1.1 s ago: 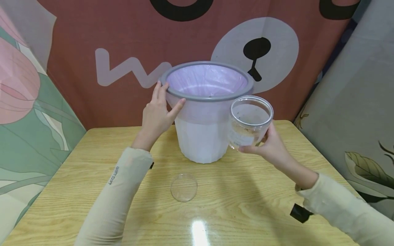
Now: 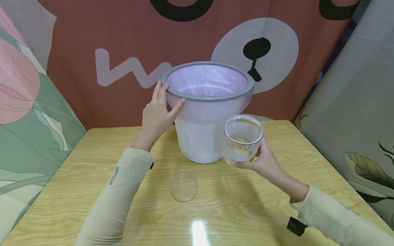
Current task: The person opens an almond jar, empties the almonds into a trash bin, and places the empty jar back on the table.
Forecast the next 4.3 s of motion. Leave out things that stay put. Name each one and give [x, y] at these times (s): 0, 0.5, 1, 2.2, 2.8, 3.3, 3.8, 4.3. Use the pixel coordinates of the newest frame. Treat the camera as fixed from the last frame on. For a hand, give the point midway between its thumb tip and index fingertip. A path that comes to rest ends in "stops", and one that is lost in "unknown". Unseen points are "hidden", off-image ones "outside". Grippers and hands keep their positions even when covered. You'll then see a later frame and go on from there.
clear plastic jar: [242, 141] [240, 148] [237, 155] [231, 167] [226, 172] [226, 171] [225, 171] hidden
right hand: [243, 148] [241, 154] [238, 160] [231, 173] [228, 176] stops

